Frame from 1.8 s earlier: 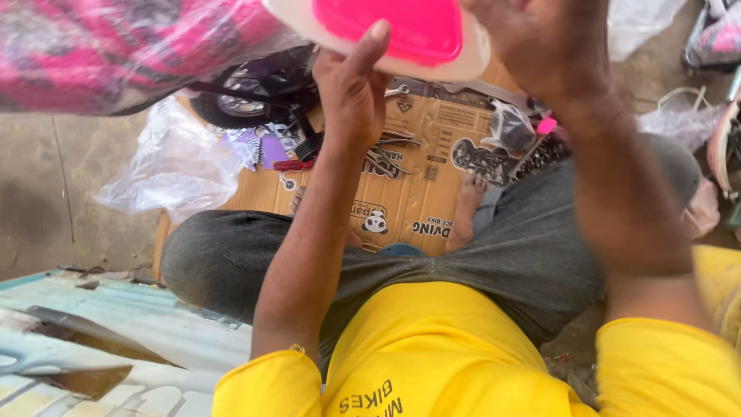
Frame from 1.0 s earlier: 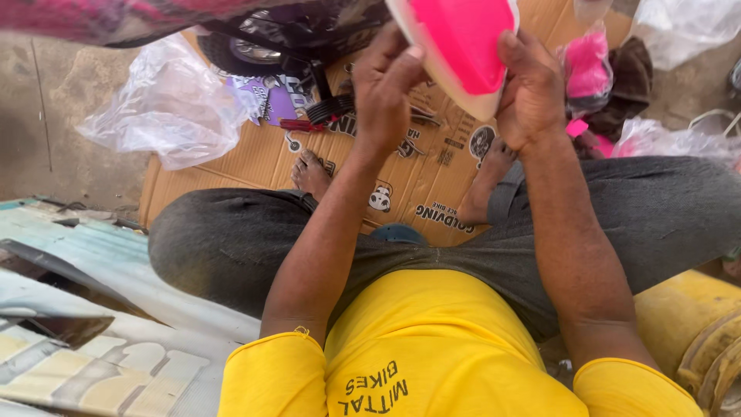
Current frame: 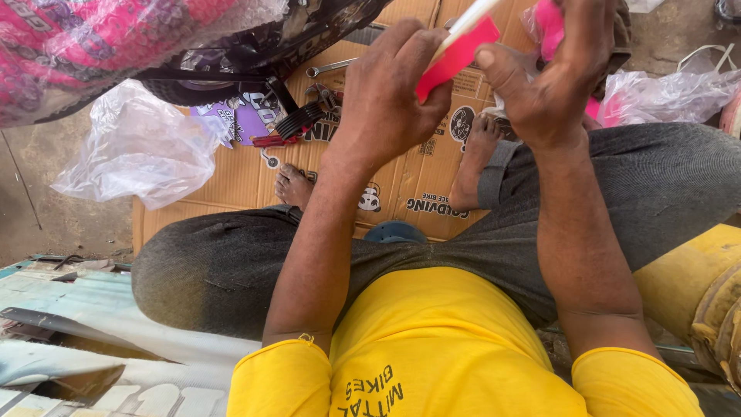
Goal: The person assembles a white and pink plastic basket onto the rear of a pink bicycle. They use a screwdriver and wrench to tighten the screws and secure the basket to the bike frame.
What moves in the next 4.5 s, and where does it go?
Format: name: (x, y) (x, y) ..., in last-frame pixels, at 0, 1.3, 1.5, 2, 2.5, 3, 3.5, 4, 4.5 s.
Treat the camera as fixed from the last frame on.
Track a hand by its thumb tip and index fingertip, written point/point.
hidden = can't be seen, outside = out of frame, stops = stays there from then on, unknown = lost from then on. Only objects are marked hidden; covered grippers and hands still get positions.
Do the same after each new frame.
white and pink plastic basket: (461, 46) (442, 67) (433, 61) (421, 60) (427, 59) (403, 63) (426, 49) outside (460, 12)
left hand: (444, 74)/(444, 35) (422, 88)/(431, 43) (424, 79)/(422, 42) (369, 93)/(340, 36) (404, 70)/(381, 27) (405, 72)/(381, 39) (416, 65)/(388, 14) (354, 31)/(371, 22) (361, 34)/(375, 24)

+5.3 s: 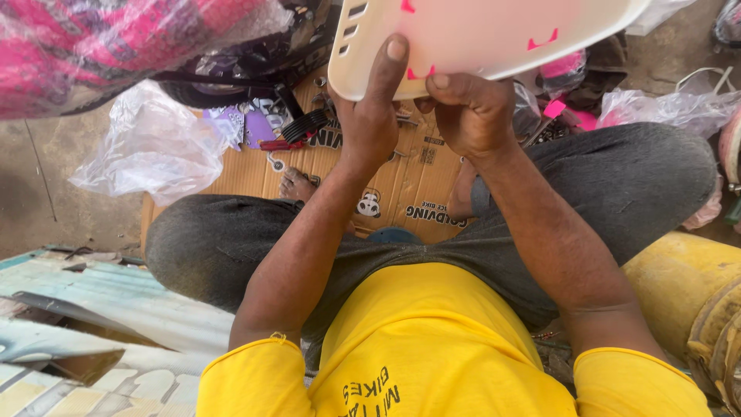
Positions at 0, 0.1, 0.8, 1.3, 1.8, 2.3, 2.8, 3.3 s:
white and pink plastic basket: (469, 35) (467, 39) (434, 39) (434, 25) (406, 36) (408, 24) (438, 15) (344, 86)
left hand: (393, 55)/(406, 57) (398, 54)/(410, 59) (383, 42)/(387, 37) (377, 44)/(385, 30) (340, 49)/(338, 24) (337, 40)/(338, 10) (339, 28)/outside (320, 104)/(314, 72)
right hand: (442, 81)/(440, 68) (445, 82)/(440, 77) (436, 49)/(414, 43) (428, 41)/(427, 20) (515, 16)/outside (516, 4)/outside (498, 24)/outside (385, 91)/(390, 58)

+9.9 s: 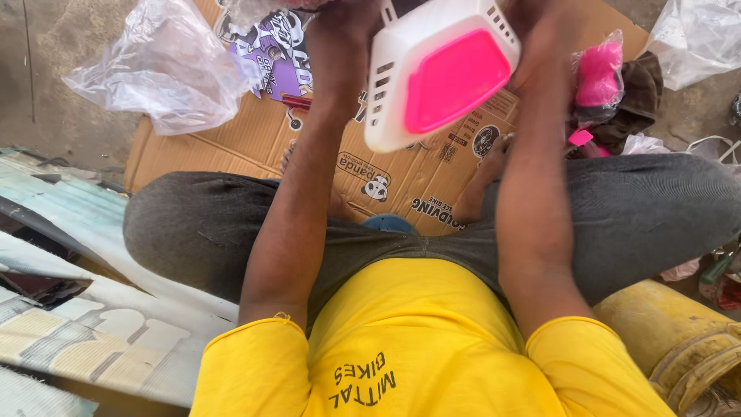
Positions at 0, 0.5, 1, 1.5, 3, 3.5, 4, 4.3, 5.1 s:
white and pink plastic basket: (442, 75) (443, 60) (441, 63) (433, 67) (441, 79) (427, 58) stops
left hand: (374, 8)/(372, 32) outside/(376, 22) outside/(387, 2) outside/(365, 32) (392, 12)/(365, 21) (594, 120)/(580, 118) (540, 146)/(536, 141) (528, 187)/(523, 174) (523, 182)/(522, 174)

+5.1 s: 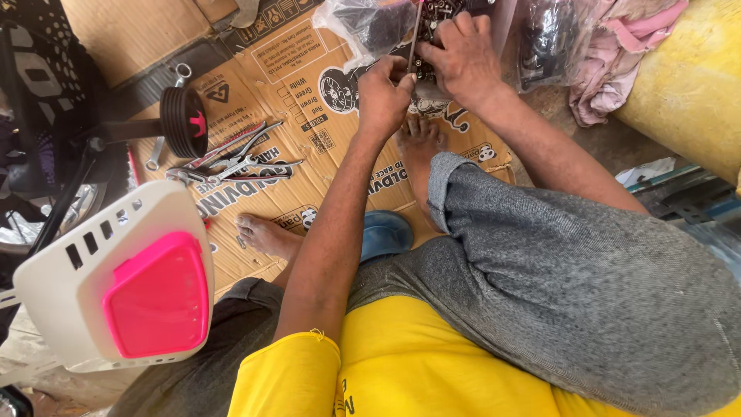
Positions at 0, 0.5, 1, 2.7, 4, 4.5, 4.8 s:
left hand: (415, 69)/(408, 57) (395, 36)/(408, 44) (377, 47)/(382, 59) (342, 65)/(363, 66) (353, 76)/(364, 59) (314, 168)/(310, 145) (212, 322)/(208, 299)
right hand: (432, 54)/(427, 52) (444, 44)/(446, 41) (437, 82)/(414, 70) unknown

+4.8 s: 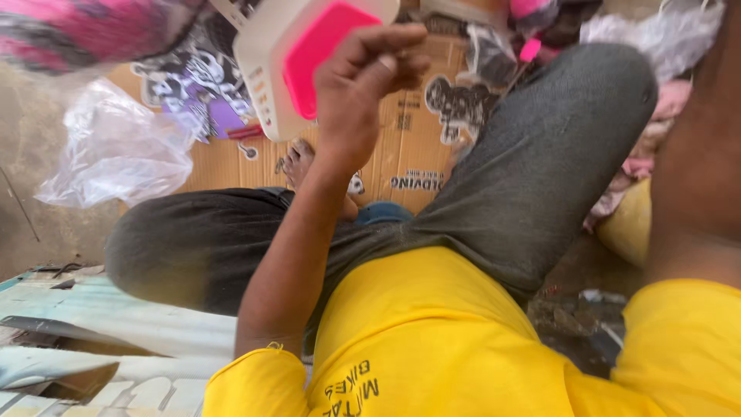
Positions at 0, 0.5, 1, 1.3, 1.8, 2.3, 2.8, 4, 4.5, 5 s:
left hand: (384, 63)/(401, 43) (338, 21)/outside outside outside outside outside outside outside (236, 46)/(235, 50) (255, 36)/(247, 8)

